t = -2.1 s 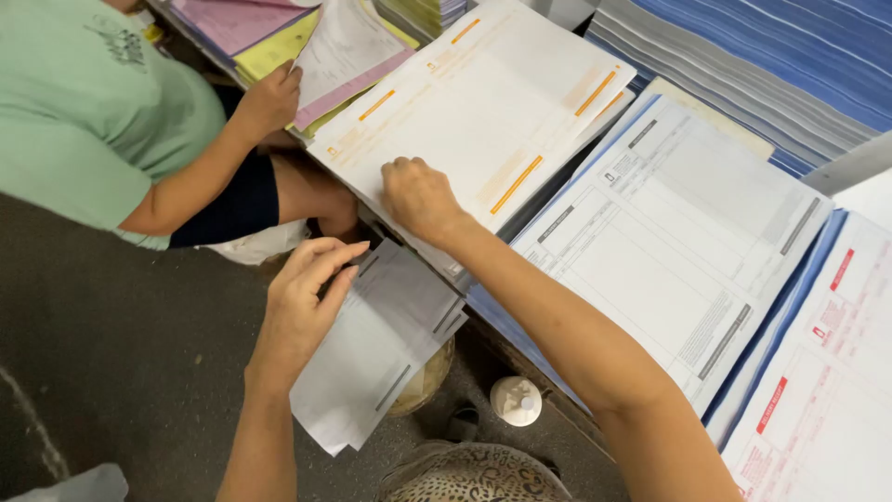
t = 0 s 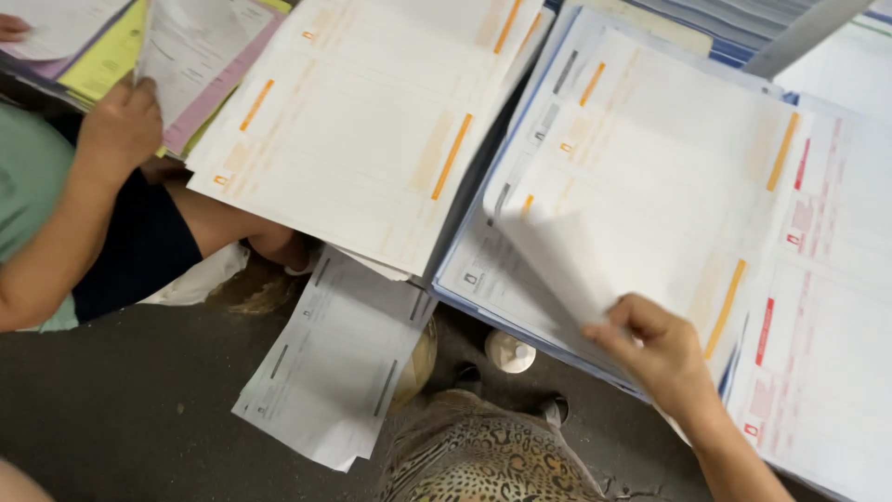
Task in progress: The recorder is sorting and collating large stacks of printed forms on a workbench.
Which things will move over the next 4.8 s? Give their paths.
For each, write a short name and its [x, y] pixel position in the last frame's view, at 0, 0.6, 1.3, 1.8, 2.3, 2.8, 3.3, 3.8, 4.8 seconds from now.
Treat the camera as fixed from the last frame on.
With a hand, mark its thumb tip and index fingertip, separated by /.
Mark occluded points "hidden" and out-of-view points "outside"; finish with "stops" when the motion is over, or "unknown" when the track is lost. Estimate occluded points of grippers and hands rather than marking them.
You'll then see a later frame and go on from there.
orange-topped set of printed forms: [655, 209] outside [860, 327] [851, 309] [840, 328] outside outside outside outside
orange-topped set of printed forms: [369, 119] [369, 119] [366, 206] [364, 216] [425, 218] [561, 270] [522, 244] [810, 455] [662, 281]
left hand: [108, 315]/[119, 255] [306, 282]/[326, 265] [340, 292]/[325, 283] [341, 286]/[340, 263] [408, 268]/[445, 251] [521, 389]/[527, 372] [440, 319]/[428, 313] [742, 479]/[785, 476] [555, 354]/[531, 356]
right hand: [598, 332]/[601, 333] outside [787, 485]/[808, 477] [826, 448]/[809, 431] [830, 450]/[839, 460] outside outside outside outside

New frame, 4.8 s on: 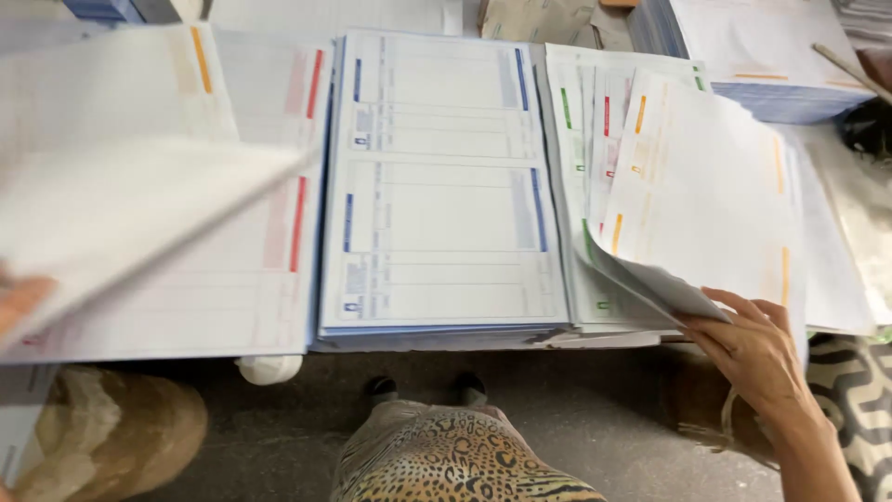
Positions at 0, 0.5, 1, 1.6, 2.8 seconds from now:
orange-topped set of printed forms: [697, 202] [829, 115] [601, 128] outside [835, 24]
orange-topped set of printed forms: [139, 181] [436, 187] [437, 177] hidden hidden
left hand: [65, 292]/[56, 306] [491, 304]/[498, 288] [533, 292]/[524, 288] [648, 324]/[649, 315] outside
right hand: [691, 340]/[692, 329] [839, 126]/[847, 70] [555, 277]/[547, 244] [840, 66]/[870, 70] unknown

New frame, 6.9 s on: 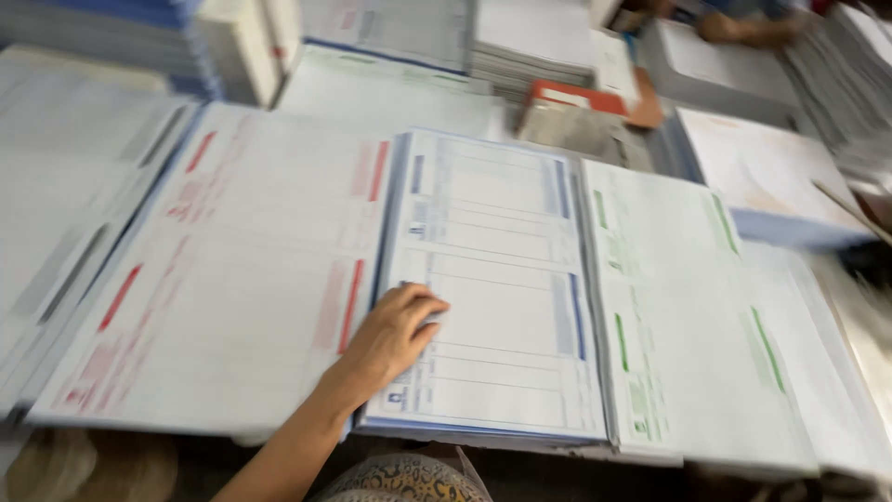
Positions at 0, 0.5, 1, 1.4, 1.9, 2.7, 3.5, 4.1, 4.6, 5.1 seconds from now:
orange-topped set of printed forms: hidden outside outside outside outside outside [30, 203] [152, 245] [211, 252] [342, 264]
orange-topped set of printed forms: hidden hidden outside outside outside outside outside outside outside [140, 261]
left hand: [438, 326]/[441, 309] [443, 317]/[451, 296] [148, 484]/[183, 476] outside outside outside outside outside outside [44, 436]/[59, 420]

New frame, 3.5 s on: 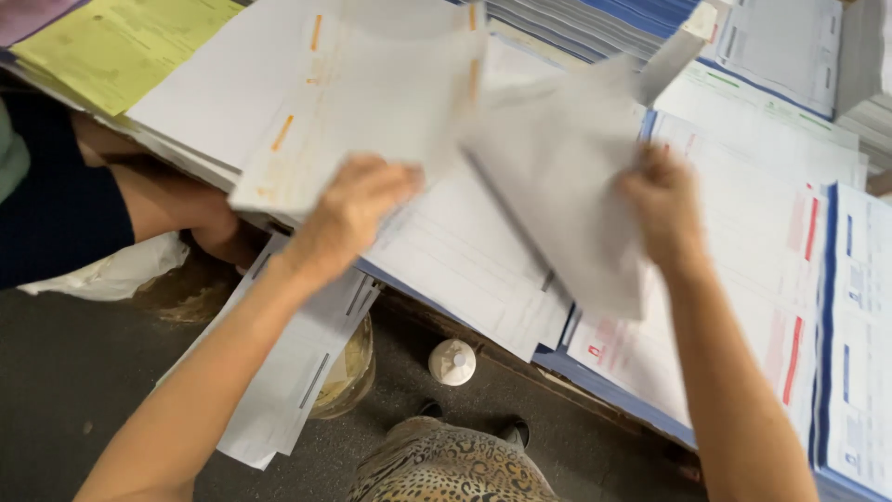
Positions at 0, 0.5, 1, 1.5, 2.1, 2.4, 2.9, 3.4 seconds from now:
orange-topped set of printed forms: [571, 181] [707, 269] [703, 276] [806, 326] outside outside outside outside
orange-topped set of printed forms: [369, 105] [468, 158] [498, 119] [608, 252] [609, 243] [695, 237] [844, 321] [812, 325]
left hand: [401, 204]/[421, 184] [412, 250]/[410, 244] [497, 208]/[516, 185] [634, 413]/[643, 404] [665, 357]/[638, 354] [781, 324]/[795, 279] outside outside
right hand: [626, 185]/[621, 167] [643, 424]/[666, 394] [679, 410]/[680, 417] unknown

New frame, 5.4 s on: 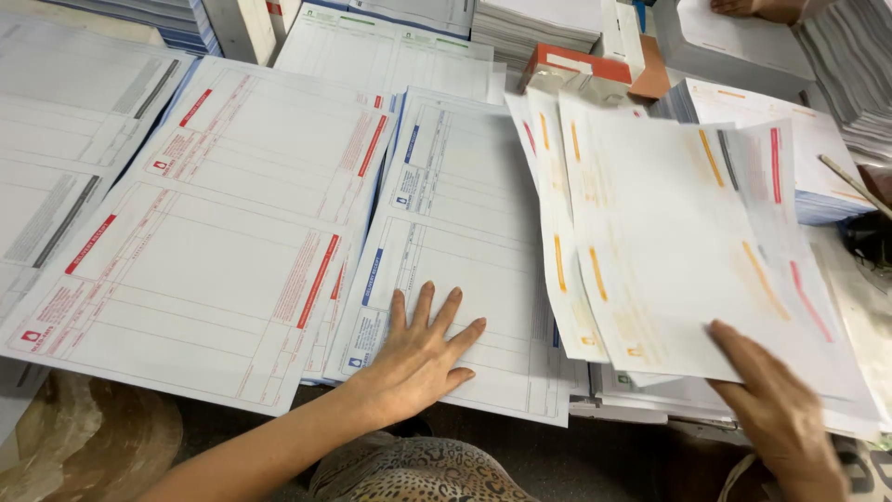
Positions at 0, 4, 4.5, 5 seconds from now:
orange-topped set of printed forms: [669, 237] hidden hidden [721, 226]
left hand: [474, 375]/[482, 322] outside outside outside

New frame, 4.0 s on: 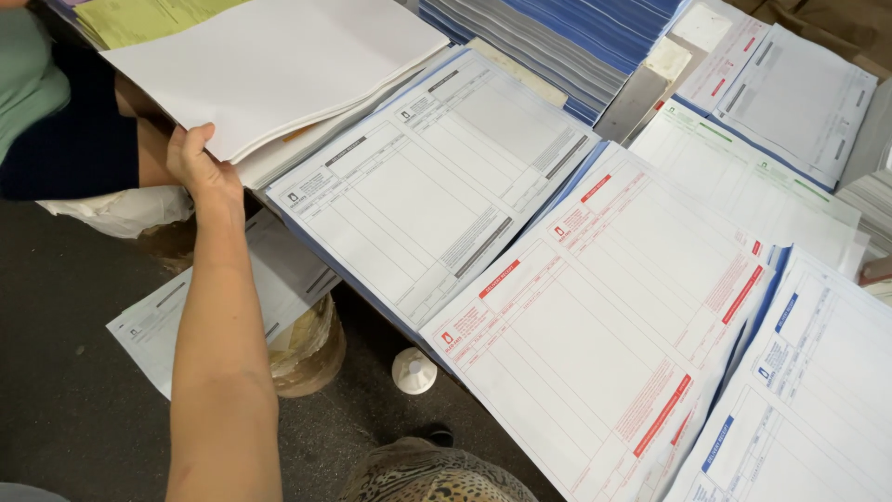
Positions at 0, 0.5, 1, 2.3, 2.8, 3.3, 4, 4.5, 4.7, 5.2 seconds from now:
stack of blank white sheets: [279, 70] [304, 85] hidden hidden hidden hidden hidden hidden hidden hidden
left hand: [212, 132]/[202, 109] [290, 177]/[276, 139] [380, 179]/[380, 170] outside outside outside outside outside outside outside

